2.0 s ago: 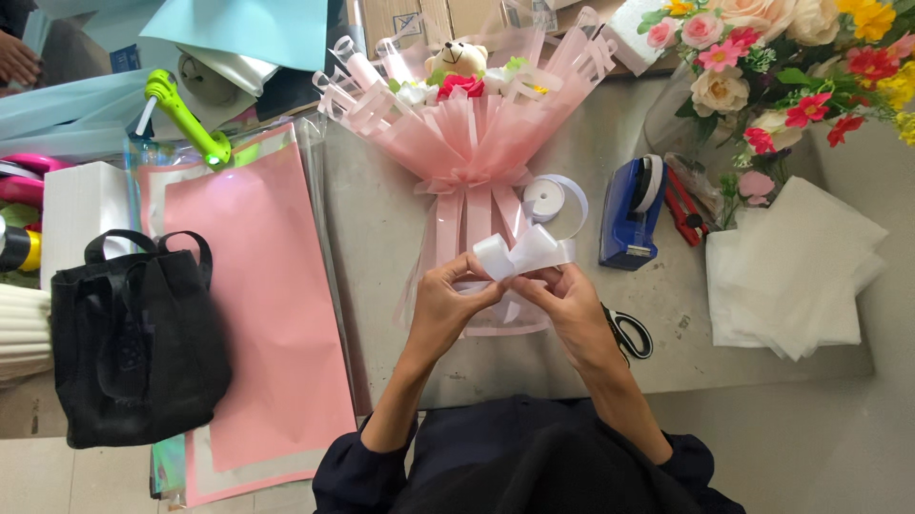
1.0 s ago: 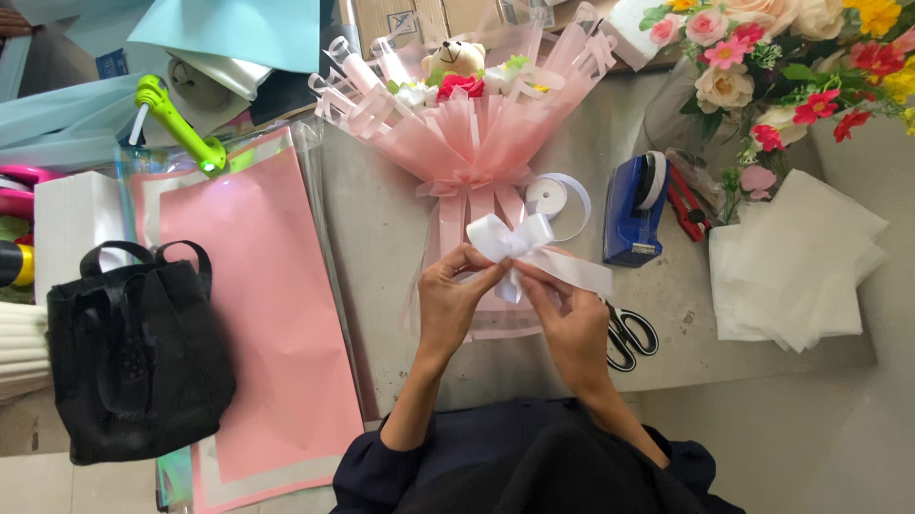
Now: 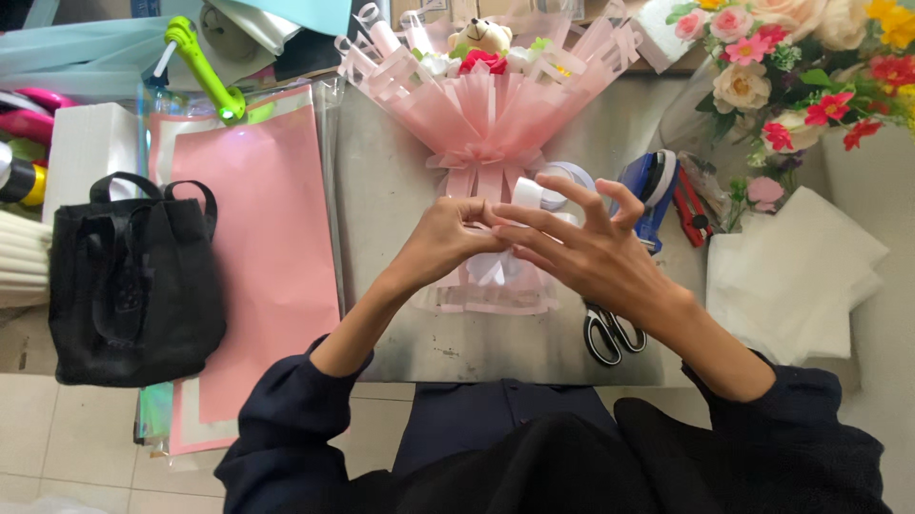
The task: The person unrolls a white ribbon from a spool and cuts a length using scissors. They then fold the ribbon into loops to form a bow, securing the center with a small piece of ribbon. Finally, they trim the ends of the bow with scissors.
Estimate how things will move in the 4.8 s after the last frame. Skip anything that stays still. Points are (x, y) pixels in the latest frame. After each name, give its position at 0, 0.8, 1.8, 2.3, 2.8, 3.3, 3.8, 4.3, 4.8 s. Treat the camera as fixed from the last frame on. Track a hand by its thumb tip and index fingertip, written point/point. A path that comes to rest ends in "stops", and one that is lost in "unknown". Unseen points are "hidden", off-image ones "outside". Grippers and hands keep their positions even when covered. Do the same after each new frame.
white ribbon bow: (523, 214) (510, 235) (524, 231) (525, 271) (454, 233) (469, 203) (539, 172) (509, 159) (508, 168)
white ribbon spool: (558, 183) (558, 183) (558, 183) (558, 183) (558, 183) (569, 184) (576, 191) (584, 197) (591, 204)
left hand: (519, 247)/(512, 232) (508, 255)/(509, 240) (515, 255)/(502, 251) (503, 282)/(496, 280) (441, 248)/(429, 250) (455, 214)/(448, 225) (553, 198)/(557, 171) (502, 165)/(490, 155) (486, 170)/(473, 175)
right hand: (519, 243)/(505, 228) (518, 246)/(518, 244) (500, 247)/(514, 188) (517, 287)/(522, 216) (539, 220)/(547, 218) (612, 214)/(669, 147) (555, 238)/(511, 220) (536, 192)/(529, 175) (564, 230)/(574, 233)

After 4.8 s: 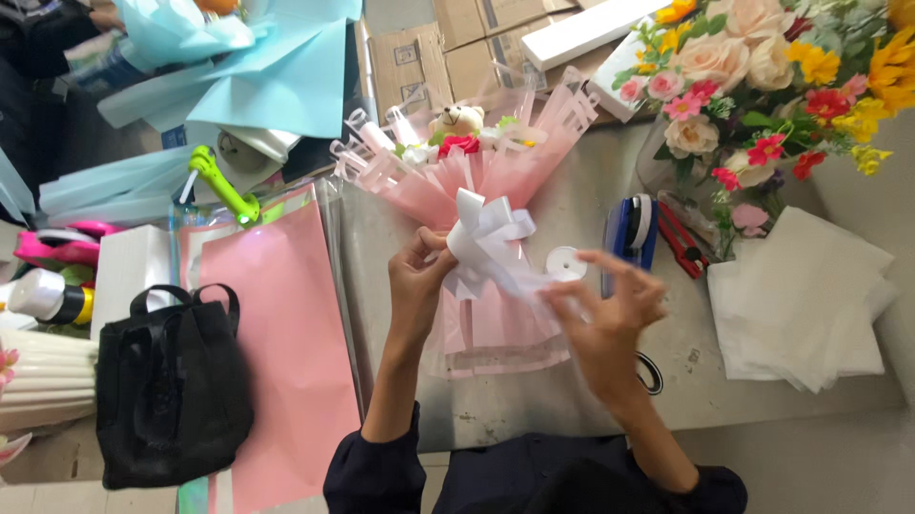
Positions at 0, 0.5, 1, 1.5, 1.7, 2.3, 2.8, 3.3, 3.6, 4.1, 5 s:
white ribbon bow: (483, 240) (494, 252) (521, 262) (514, 257) (506, 264) (531, 260) (538, 271) (525, 265) (542, 277) (538, 270) (575, 289)
left hand: (464, 244)/(454, 250) (481, 262)/(477, 264) (503, 278)/(490, 291) (496, 277)/(484, 290) (496, 276)/(487, 291) (534, 285)/(522, 294) (543, 291)/(521, 298) (519, 276)/(505, 291) (536, 292)/(514, 305) (532, 285)/(516, 292) (557, 311)/(542, 304)
right hand: (545, 289)/(555, 290) (581, 316)/(568, 307) (540, 320)/(536, 313) (519, 286)/(544, 287) (519, 279)/(540, 293) (539, 266)/(553, 237) (562, 265)/(570, 238) (559, 317)/(554, 281) (581, 291)/(580, 297) (579, 292)/(593, 291) (597, 288)/(585, 311)

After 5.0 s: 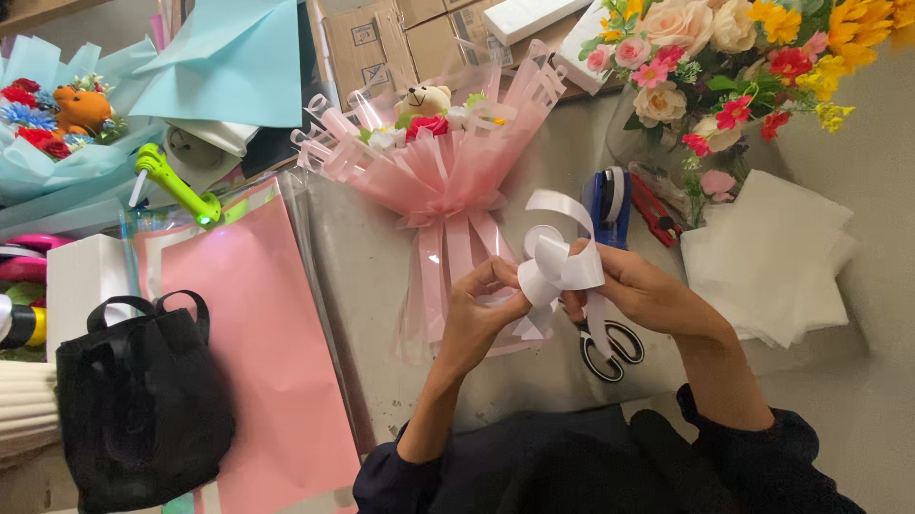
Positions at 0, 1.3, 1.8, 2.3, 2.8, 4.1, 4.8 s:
white ribbon bow: (555, 271) (508, 255) (521, 249) (510, 255) (506, 256) (521, 276) (513, 265)
left hand: (538, 295)/(523, 288) (495, 268)/(485, 276) (513, 275)/(503, 281) (517, 278)/(504, 289) (504, 275)/(500, 283) (506, 280)/(497, 286) (493, 279)/(483, 283)
right hand: (576, 269)/(566, 292) (538, 286)/(553, 279) (536, 281)/(541, 268) (537, 287)/(522, 263) (537, 281)/(545, 275) (534, 323)/(533, 284) (524, 263)/(528, 248)

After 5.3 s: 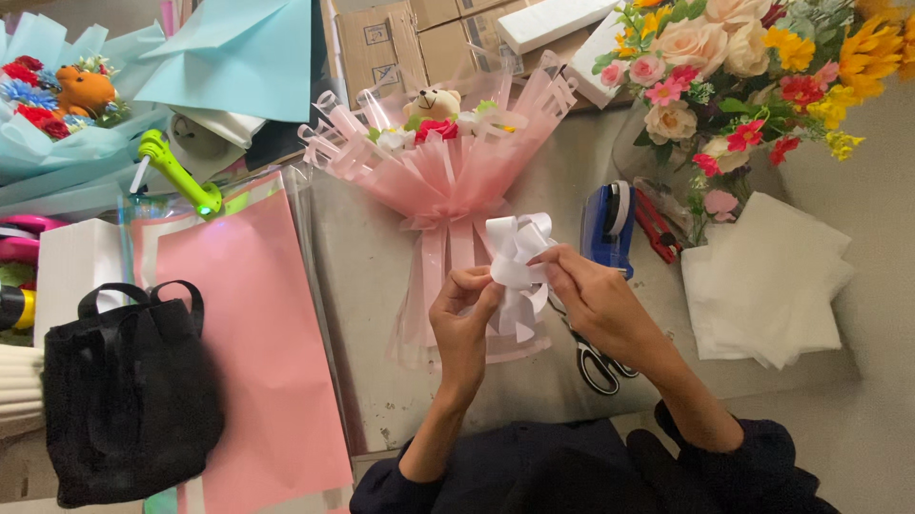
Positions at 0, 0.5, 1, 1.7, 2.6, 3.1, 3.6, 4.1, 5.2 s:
white ribbon bow: (516, 264) (522, 269) (544, 269) (523, 266) (522, 272) (510, 254) (497, 252) (498, 251) (509, 258)
left hand: (499, 281)/(491, 287) (507, 281)/(496, 284) (525, 287)/(516, 287) (507, 277)/(502, 278) (509, 281)/(503, 282) (499, 276)/(493, 282) stops
right hand: (544, 273)/(537, 270) (545, 288)/(546, 302) (560, 270)/(561, 297) (534, 271)/(530, 274) (527, 270)/(527, 270) (515, 283)/(522, 275) (509, 282)/(508, 267) (510, 314)/(498, 256) (530, 285)/(526, 289)

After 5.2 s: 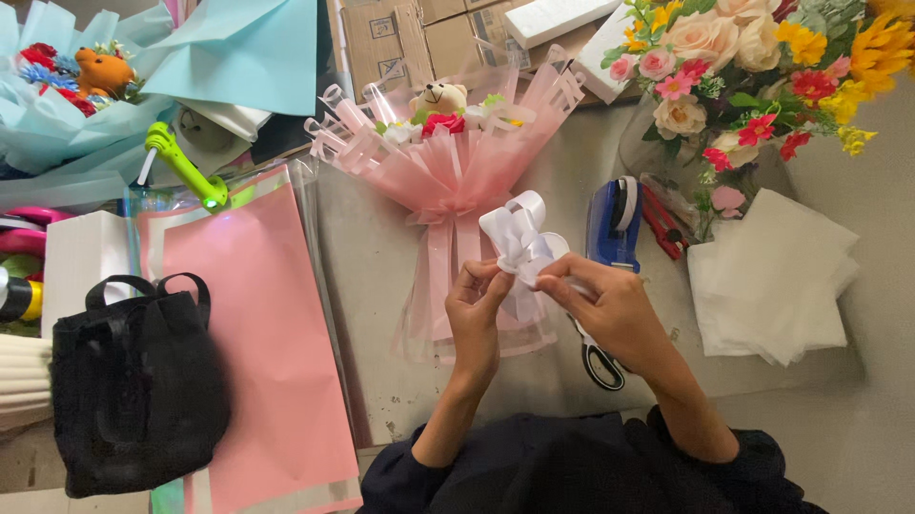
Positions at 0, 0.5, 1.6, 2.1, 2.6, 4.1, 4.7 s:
white ribbon bow: (519, 251) (522, 251) (512, 250) (523, 252) (516, 256) (537, 265) (528, 263)
left hand: (509, 270)/(501, 275) (521, 272)/(512, 277) (524, 274)/(521, 279) (528, 271)/(520, 276) (523, 274)/(519, 278) (532, 281)/(522, 284) (524, 280)/(513, 282)
right hand: (540, 278)/(536, 281) (534, 277)/(539, 275) (536, 286)/(527, 262) (541, 278)/(542, 257) (555, 276)/(546, 259) (548, 275)/(551, 274) (533, 276)/(535, 273)

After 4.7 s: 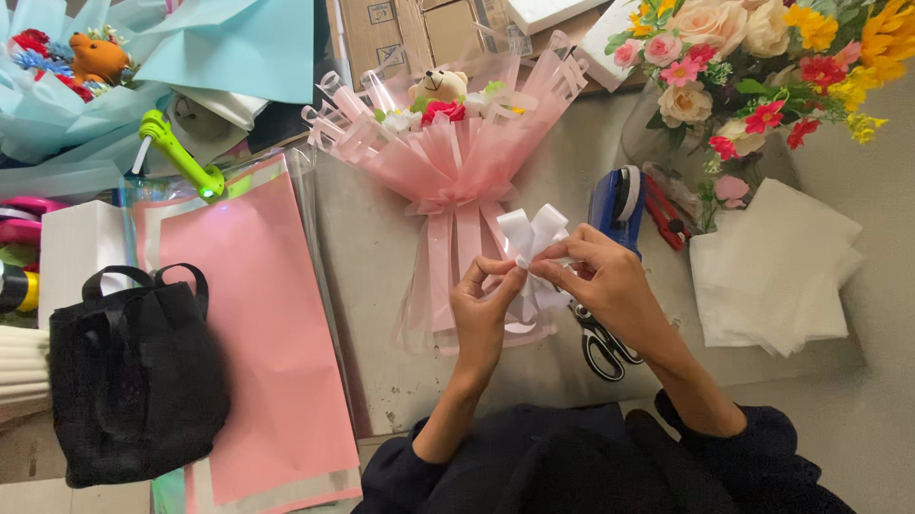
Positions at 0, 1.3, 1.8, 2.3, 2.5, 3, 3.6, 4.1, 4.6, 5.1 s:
white ribbon bow: (529, 253) (538, 245) (541, 244) (525, 253) (522, 264) (495, 277) (479, 271) (469, 311) (468, 355) (441, 344)
left hand: (525, 270)/(514, 272) (533, 259)/(522, 256) (541, 258)/(534, 260) (531, 266)/(517, 268) (525, 270)/(518, 266) (506, 292)/(502, 280) (485, 269)/(477, 255) (492, 333)/(476, 325) (491, 382)/(452, 389) (449, 365)/(440, 368)
right hand: (534, 265)/(536, 263) (536, 249)/(530, 239) (530, 242)/(529, 239) (542, 252)/(538, 249) (550, 260)/(555, 266) (550, 257)/(562, 266) (528, 290)/(529, 280) (554, 320)/(571, 332) (567, 362)/(568, 369) (510, 335)/(502, 311)

